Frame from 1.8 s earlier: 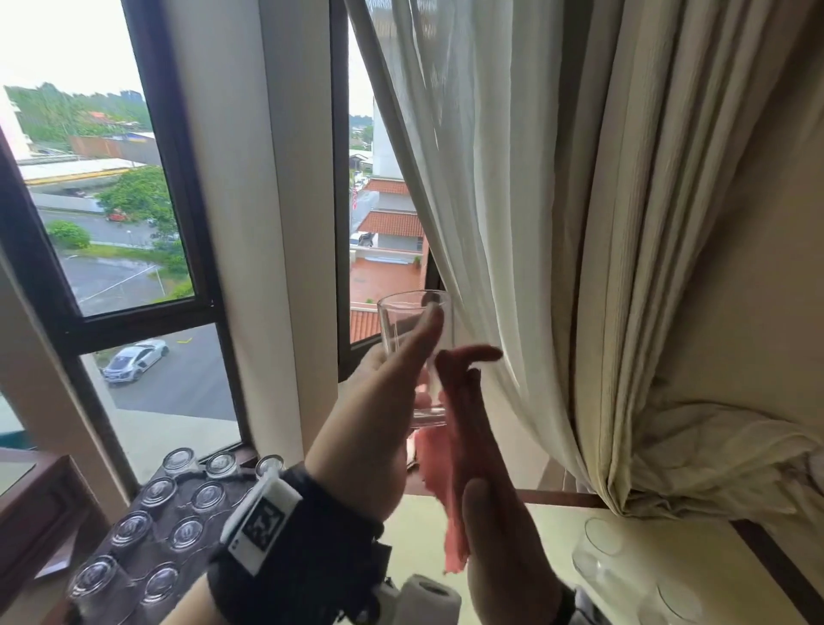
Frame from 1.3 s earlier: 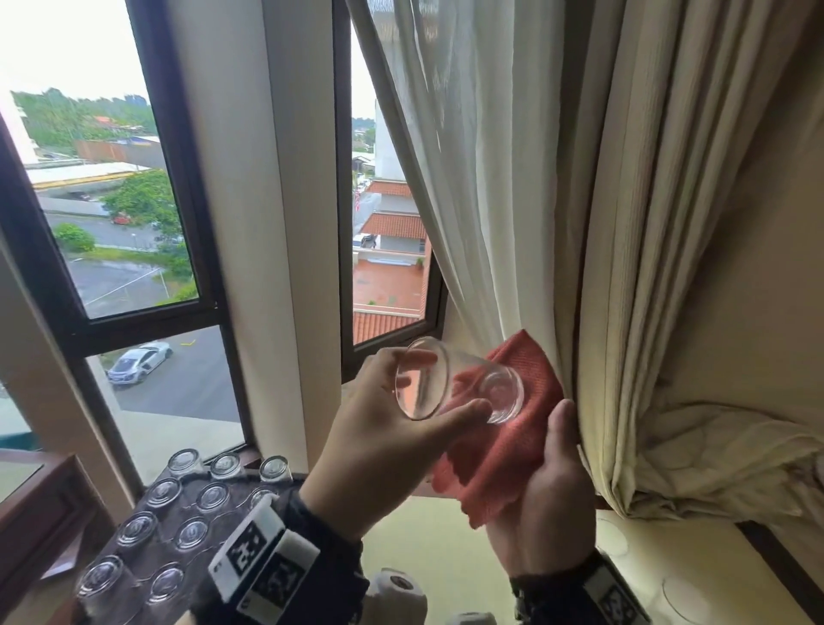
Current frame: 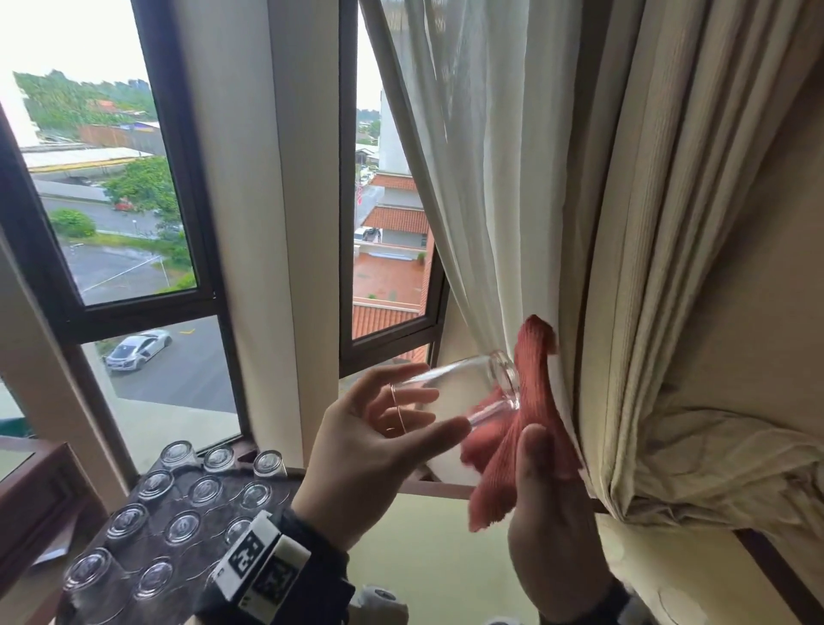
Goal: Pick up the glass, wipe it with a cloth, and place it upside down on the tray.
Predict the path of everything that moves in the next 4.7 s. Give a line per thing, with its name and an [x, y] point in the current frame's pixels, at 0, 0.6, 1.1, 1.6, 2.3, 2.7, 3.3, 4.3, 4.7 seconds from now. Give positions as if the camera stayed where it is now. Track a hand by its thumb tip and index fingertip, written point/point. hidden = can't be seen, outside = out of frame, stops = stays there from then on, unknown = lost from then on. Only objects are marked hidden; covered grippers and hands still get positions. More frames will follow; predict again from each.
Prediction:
clear drinking glass: [453, 397] [468, 406] [460, 399] [432, 356] [453, 385] [480, 402] [490, 387] [478, 395] [502, 417]
red cloth: [521, 419] [519, 360] [516, 406] [481, 395] [461, 410] [478, 419] [487, 406] [515, 424] [507, 432]
left hand: [461, 441]/[428, 371] [475, 450]/[445, 376] [489, 428]/[436, 391] [444, 348]/[467, 352] [455, 380]/[473, 380] [484, 419]/[488, 402] [495, 395]/[492, 406] [444, 348]/[468, 375] [480, 385]/[495, 391]
right hand: [520, 436]/[499, 390] [504, 399]/[486, 350] [514, 418]/[473, 411] [467, 449]/[463, 388] [439, 475]/[448, 401] [427, 476]/[422, 443] [441, 476]/[428, 456] [481, 445]/[485, 448] [466, 457]/[477, 432]

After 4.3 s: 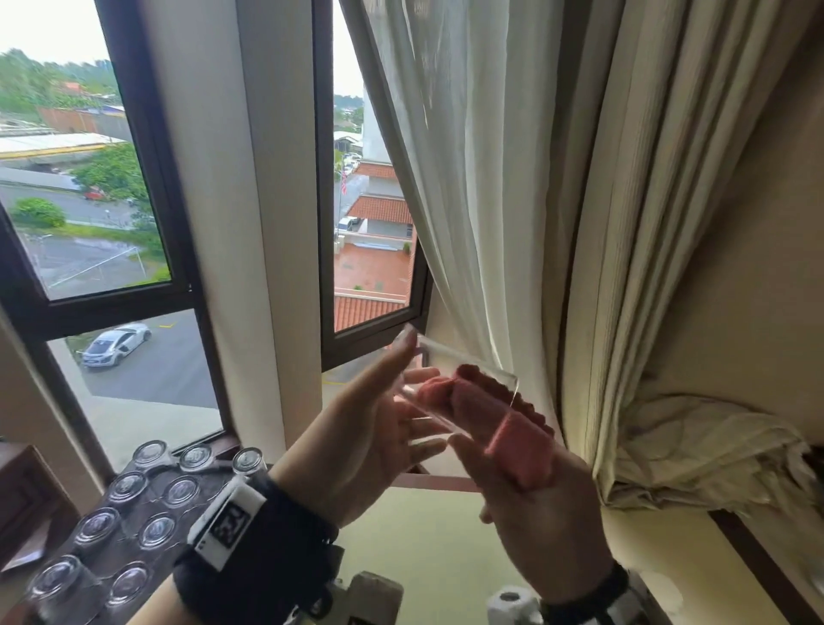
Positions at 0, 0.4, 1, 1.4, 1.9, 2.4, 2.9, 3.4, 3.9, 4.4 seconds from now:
clear drinking glass: [458, 390] [478, 418] [473, 421] [464, 414] [455, 403] [480, 429] [479, 419] [462, 425] [436, 411] [272, 461]
red cloth: [496, 420] [488, 429] [478, 436] [471, 426] [470, 422] [488, 440] [477, 426] [465, 430] [478, 424] [357, 450]
left hand: [422, 343]/[449, 370] [459, 382]/[475, 386] [445, 372]/[474, 379] [451, 365]/[467, 386] [417, 376]/[442, 392] [493, 412]/[485, 409] [475, 373]/[472, 398] [461, 379]/[459, 410] [391, 387]/[422, 396] [338, 418]/[355, 403]
right hand: [461, 443]/[465, 446] [446, 455]/[457, 429] [419, 495]/[419, 474] [415, 488]/[422, 466] [492, 409]/[467, 423] [438, 484]/[450, 415] [431, 470]/[428, 443] [419, 479]/[420, 454] [437, 451]/[449, 464] [315, 506]/[310, 426]

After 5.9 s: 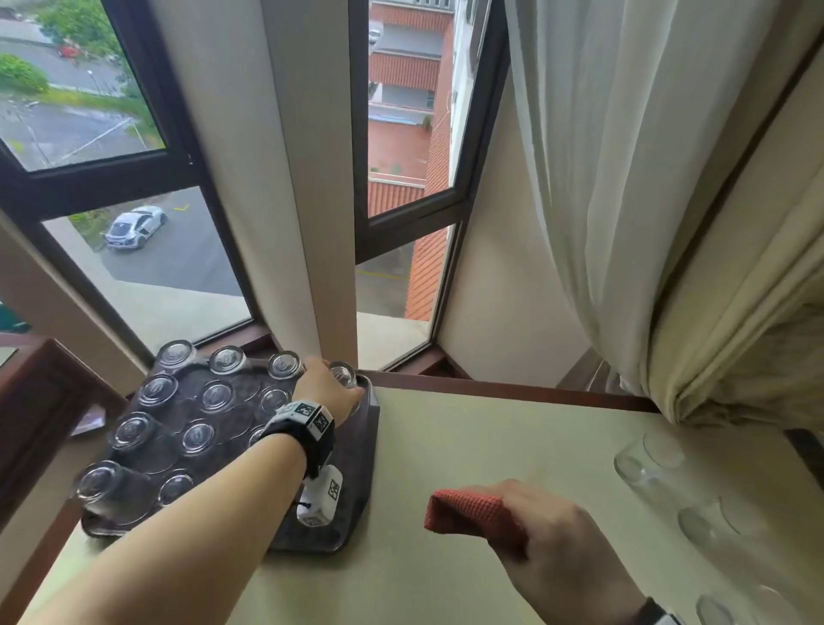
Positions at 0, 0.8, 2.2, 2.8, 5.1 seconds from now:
red cloth: [471, 515] [589, 525] outside [800, 458] [758, 458]
clear drinking glass: [744, 610] [744, 610] [742, 566] [651, 391] [734, 311]
left hand: [360, 390]/[326, 370] [388, 382]/[339, 365] [776, 572]/[684, 487] [650, 329]/[645, 336] [759, 246]/[706, 254]
right hand: [493, 535]/[459, 493] [589, 539]/[572, 505] outside [737, 511]/[769, 383] outside/[803, 318]

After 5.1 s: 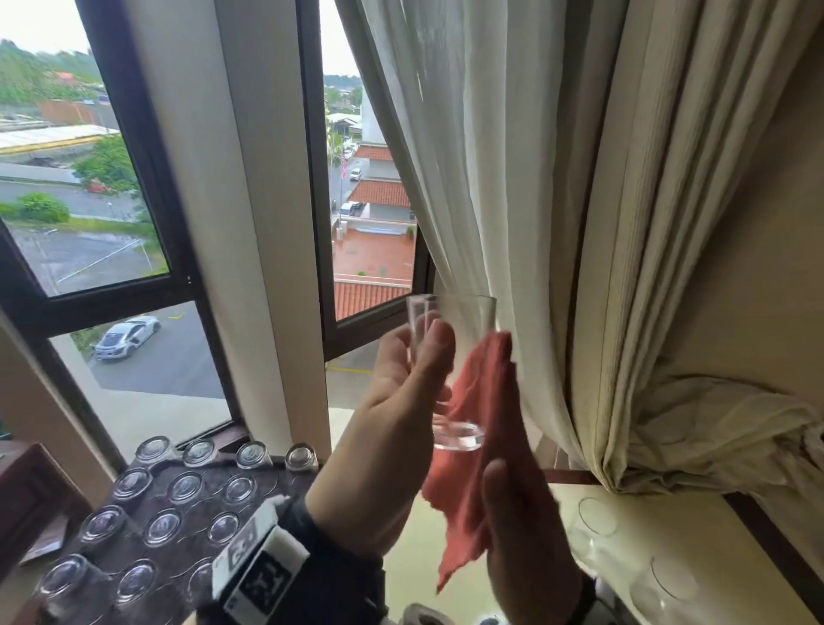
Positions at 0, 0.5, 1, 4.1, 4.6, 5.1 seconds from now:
red cloth: [476, 451] [474, 454] [471, 456] hidden hidden [528, 379]
clear drinking glass: [453, 371] [439, 356] [442, 356] [477, 393] stops
left hand: [447, 339]/[462, 342] [478, 338]/[442, 347] [419, 309]/[446, 329] [465, 344]/[479, 370] [464, 351]/[488, 376] [463, 350]/[489, 376]

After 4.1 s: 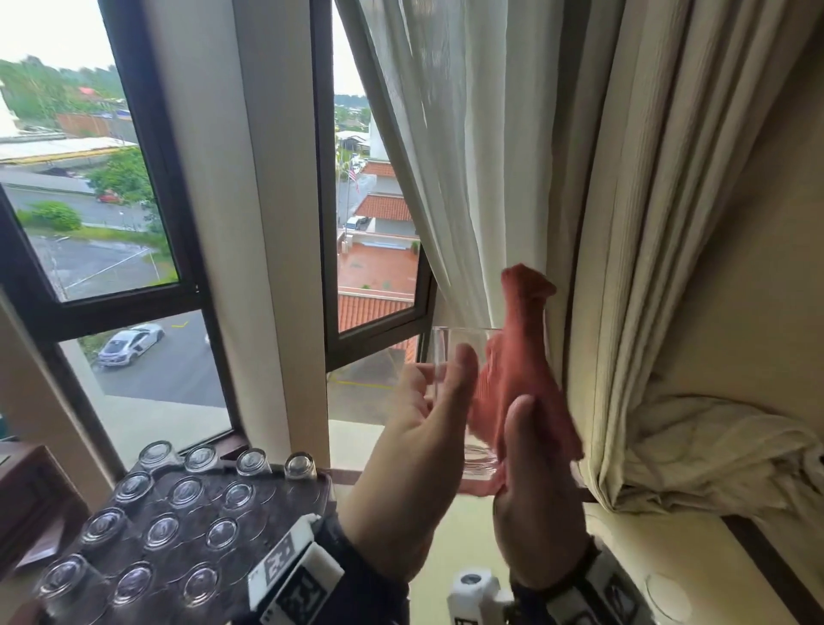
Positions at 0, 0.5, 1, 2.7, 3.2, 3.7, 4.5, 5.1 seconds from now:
red cloth: hidden hidden [517, 387] [512, 394] hidden hidden [499, 387] [495, 401]
clear drinking glass: [469, 401] [470, 405] [470, 404] [472, 394] hidden hidden [455, 384] [457, 387]
left hand: [458, 353]/[473, 379] [457, 360]/[480, 385] [456, 359]/[481, 385] [457, 359]/[480, 364] unknown

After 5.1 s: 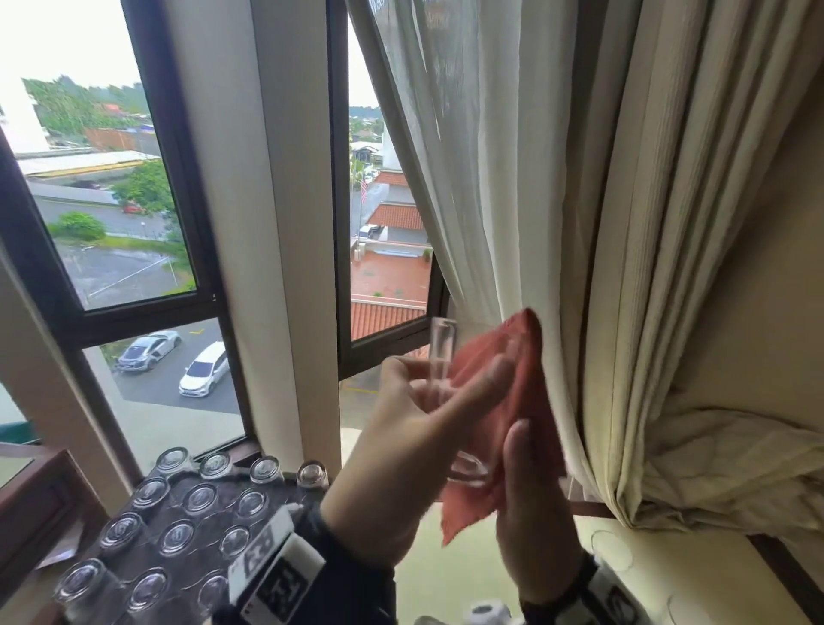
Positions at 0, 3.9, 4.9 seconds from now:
red cloth: [510, 415] [478, 474] [592, 394]
clear drinking glass: [471, 399] [464, 361] [504, 384]
left hand: [518, 394]/[470, 380] [512, 383]/[463, 315] [505, 451]/[468, 358]
right hand: [518, 432]/[487, 367] [512, 411]/[488, 397] [586, 417]/[545, 362]

